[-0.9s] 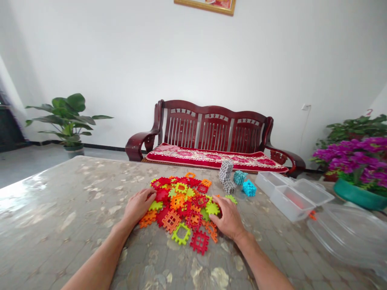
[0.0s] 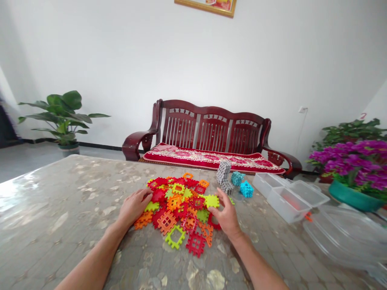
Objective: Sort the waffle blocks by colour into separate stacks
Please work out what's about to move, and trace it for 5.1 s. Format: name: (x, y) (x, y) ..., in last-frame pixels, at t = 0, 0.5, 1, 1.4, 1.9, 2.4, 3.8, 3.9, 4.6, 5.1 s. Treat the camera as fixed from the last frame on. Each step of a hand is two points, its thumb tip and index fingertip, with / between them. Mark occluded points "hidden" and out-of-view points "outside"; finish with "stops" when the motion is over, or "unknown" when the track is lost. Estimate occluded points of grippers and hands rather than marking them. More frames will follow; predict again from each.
lime green waffle block: (212, 201) (229, 200) (229, 200) (227, 199) (227, 201) (219, 197) (214, 190) (214, 190) hidden hidden
lime green open waffle block: (178, 188) (178, 188) (178, 188) (178, 188) (178, 188) (178, 188) (176, 187) (177, 187) (216, 190) (214, 189)
right hand: (211, 206)/(218, 189) (229, 202)/(235, 190) (227, 204)/(232, 190) (226, 202)/(231, 190) (229, 205)/(230, 192) (222, 203)/(220, 196) (175, 191)/(179, 186) (176, 190)/(179, 183) (219, 193)/(217, 184) (218, 194)/(214, 192)

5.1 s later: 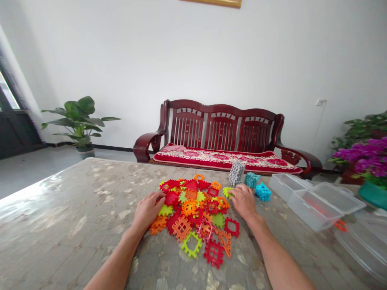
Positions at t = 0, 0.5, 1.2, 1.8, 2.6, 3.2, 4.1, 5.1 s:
lime green waffle block: hidden hidden hidden (215, 207) (226, 190) (229, 191) (228, 190) hidden
lime green waffle block: (201, 197) (201, 197) (201, 197) (201, 197) (201, 197) (201, 197) (200, 195) (228, 188)
left hand: (163, 198)/(165, 199) (152, 191)/(154, 187) (160, 193)/(162, 187) stops
right hand: (232, 197)/(228, 195) (225, 195)/(221, 192) (222, 201)/(217, 196) (223, 208)/(214, 196) (230, 196)/(223, 180) (235, 195)/(228, 180) (202, 202)/(195, 184) (234, 192)/(233, 178)

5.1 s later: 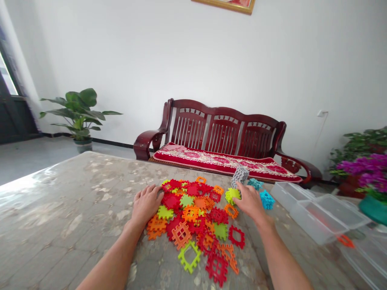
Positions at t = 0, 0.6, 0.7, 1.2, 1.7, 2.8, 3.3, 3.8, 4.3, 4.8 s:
right hand: (237, 198)/(236, 183) (241, 202)/(229, 183) (241, 202)/(225, 184) (236, 203)/(221, 184) (235, 204)/(220, 186) (244, 194)/(237, 186) (245, 207)/(242, 191) (243, 209)/(242, 188) (231, 202)/(241, 187) (233, 202)/(240, 187)

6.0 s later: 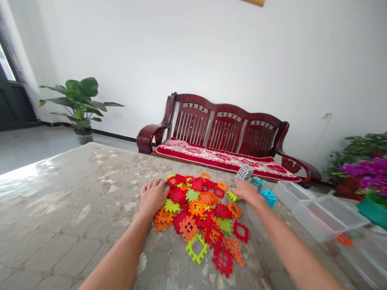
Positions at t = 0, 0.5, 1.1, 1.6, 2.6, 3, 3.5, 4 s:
lime green solid waffle block: hidden hidden hidden hidden hidden (208, 210) (209, 199) (201, 205)
right hand: (232, 189)/(236, 184) (231, 195)/(233, 184) (242, 196)/(231, 182) (239, 199)/(224, 186) (219, 200)/(213, 191) (205, 215)/(202, 199) (212, 205)/(212, 196) (224, 197)/(221, 193)

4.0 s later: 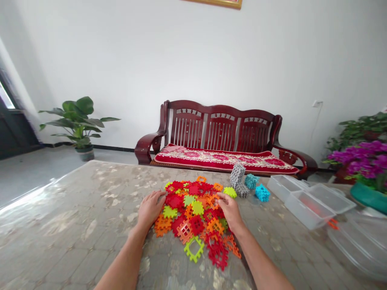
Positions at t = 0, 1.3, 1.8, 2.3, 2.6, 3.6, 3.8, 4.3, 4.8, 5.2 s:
lime green solid waffle block: (198, 208) (196, 206) (211, 201) (213, 202) (212, 202) (229, 189) stops
right hand: (217, 199)/(216, 194) (194, 214)/(188, 197) (216, 204)/(212, 193) (210, 208)/(214, 193) (213, 208)/(213, 194) (234, 194)/(232, 182) (235, 195)/(232, 182) (236, 198)/(222, 182) (234, 199)/(221, 183) (231, 201)/(220, 183)

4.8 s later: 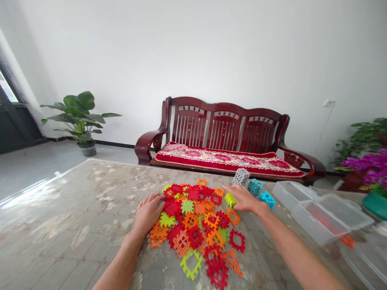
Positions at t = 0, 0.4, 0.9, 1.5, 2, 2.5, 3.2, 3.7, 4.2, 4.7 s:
lime green lattice waffle block: hidden hidden hidden hidden hidden hidden (175, 193) (190, 189) (208, 202) (213, 198)
left hand: (162, 202)/(165, 199) (162, 202)/(165, 199) (162, 202)/(165, 199) (161, 203)/(166, 199) (164, 200)/(165, 189) (166, 204)/(170, 196) (158, 199)/(160, 201) stops
right hand: (236, 206)/(223, 187) (233, 208)/(221, 188) (236, 207)/(222, 189) (192, 197)/(186, 187) (197, 193)/(192, 193) (181, 196)/(174, 187) (176, 197)/(178, 193) (193, 185)/(189, 183) (211, 200)/(211, 192) (212, 203)/(215, 189)

